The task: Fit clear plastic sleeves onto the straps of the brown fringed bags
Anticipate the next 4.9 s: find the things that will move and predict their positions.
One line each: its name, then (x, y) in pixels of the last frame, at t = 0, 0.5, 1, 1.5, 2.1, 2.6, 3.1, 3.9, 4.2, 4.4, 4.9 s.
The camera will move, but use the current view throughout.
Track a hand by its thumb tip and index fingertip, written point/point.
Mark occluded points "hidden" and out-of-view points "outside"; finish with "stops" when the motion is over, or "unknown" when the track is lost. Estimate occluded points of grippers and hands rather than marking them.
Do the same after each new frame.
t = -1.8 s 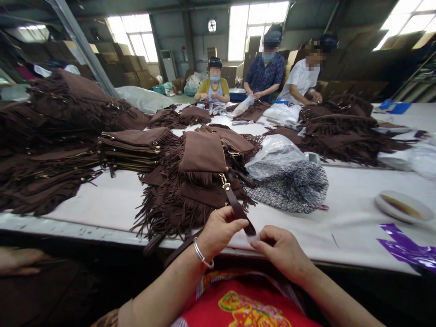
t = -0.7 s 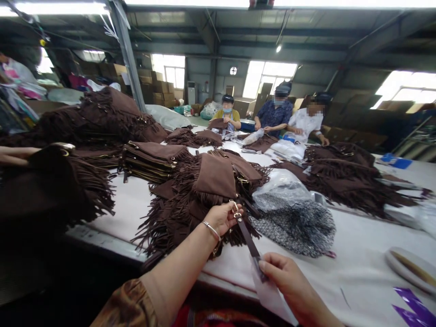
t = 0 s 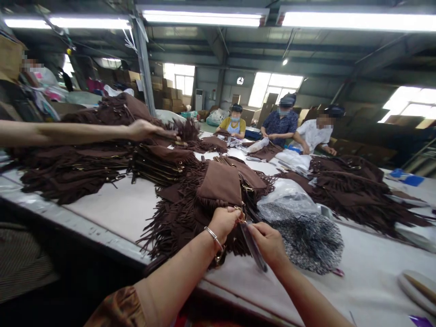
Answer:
long clear plastic sleeve: (255, 248) (253, 242) (239, 260) (230, 258) (230, 257) (230, 254) (230, 240) (231, 242) (232, 240) (229, 248) (221, 276)
left hand: (244, 212)/(245, 217) (242, 216)/(244, 221) (241, 230)/(240, 231) (237, 231)/(237, 237) (237, 231)/(236, 239) (238, 230)/(237, 240) (238, 232)/(236, 243) (240, 243)/(236, 249) (235, 238)/(235, 251) (235, 239)/(236, 252) (236, 237)/(239, 248)
right hand: (250, 226)/(246, 231) (242, 211)/(240, 217) (233, 211)/(234, 219) (230, 207)/(234, 215) (234, 208)/(235, 215) (237, 204)/(238, 217) (239, 205)/(247, 220) (236, 234)/(234, 235) (236, 233)/(234, 233) (236, 235)/(232, 236) (237, 239)/(234, 240)

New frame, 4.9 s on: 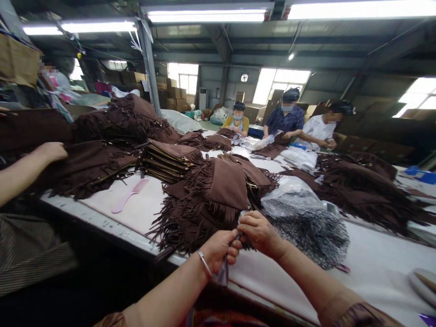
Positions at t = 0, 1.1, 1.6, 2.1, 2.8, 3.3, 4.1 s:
long clear plastic sleeve: (225, 265) hidden (244, 224) (240, 228) (243, 227) (243, 230) (235, 260)

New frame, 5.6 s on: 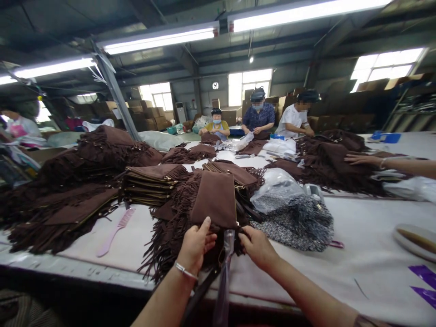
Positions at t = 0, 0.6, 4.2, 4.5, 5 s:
brown fringed bag with wrist strap: (215, 200) (222, 208) (222, 209) (226, 210) (227, 214)
long clear plastic sleeve: (225, 272) (213, 295) (212, 248) (217, 252) (214, 263)
short clear plastic sleeve: hidden hidden (260, 203) (254, 256) (251, 282)
left hand: (210, 220)/(209, 228) (210, 242)/(205, 232) (232, 247)/(233, 257) (235, 253)/(239, 259) (242, 261)/(244, 269)
right hand: (241, 235)/(239, 239) (236, 250)/(234, 262) (263, 200)/(262, 202) (255, 251)/(257, 256) (250, 265)/(250, 274)

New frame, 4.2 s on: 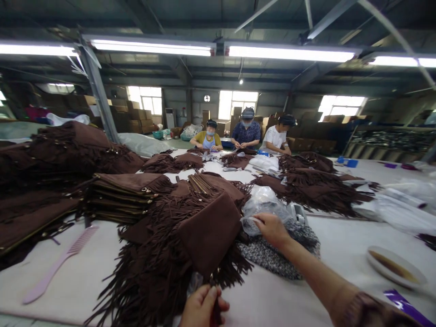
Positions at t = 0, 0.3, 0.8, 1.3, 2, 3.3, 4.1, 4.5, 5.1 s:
brown fringed bag with wrist strap: (209, 232) (214, 235) (215, 239) (212, 238) (213, 239) (212, 242) (211, 241) (211, 243) (209, 250)
long clear plastic sleeve: (194, 285) (201, 291) (196, 308) (191, 295) (190, 302) outside (183, 323) outside outside
short clear plastic sleeve: (250, 225) (244, 295) outside outside outside outside (222, 325) (214, 323) outside
left hand: (219, 283)/(219, 296) (224, 293)/(227, 300) (232, 304)/(232, 313) (223, 292)/(223, 287) (227, 304)/(227, 301) (215, 319)/(218, 316) (214, 293)/(218, 305) unknown
right hand: (254, 222)/(252, 223) (246, 288)/(248, 293) (239, 308)/(239, 320) outside outside (219, 310)/(223, 325) (226, 297)/(220, 288) (222, 306)/(207, 307) (211, 316)/outside

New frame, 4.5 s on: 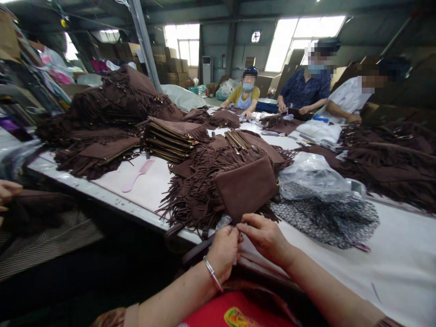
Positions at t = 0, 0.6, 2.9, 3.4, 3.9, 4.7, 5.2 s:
long clear plastic sleeve: (215, 233) (211, 243) (216, 216) (216, 216) (217, 217) (208, 239) (209, 243)
short clear plastic sleeve: (241, 239) (233, 239) (236, 221) (236, 222) (237, 223) (236, 232) (237, 235)
right hand: (249, 232)/(237, 228) (239, 234)/(237, 241) (409, 223)/(397, 222) (379, 209)/(369, 212) (367, 237)/(361, 241) (240, 231)/(243, 241) (238, 229)/(246, 240)

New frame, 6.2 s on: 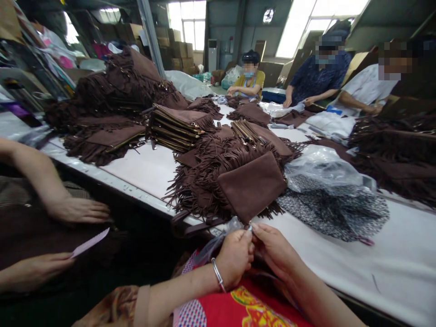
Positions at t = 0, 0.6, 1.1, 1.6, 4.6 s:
brown fringed bag with wrist strap: (251, 186) (252, 187) (252, 190) (252, 190) (272, 135)
left hand: (253, 228)/(253, 242) (253, 227)/(255, 239) (251, 235)/(252, 248) (255, 231)/(254, 246) (282, 155)/(275, 151)
right hand: (252, 227)/(253, 239) (255, 220)/(251, 227) (256, 229)/(251, 233) (253, 229)/(251, 234) unknown

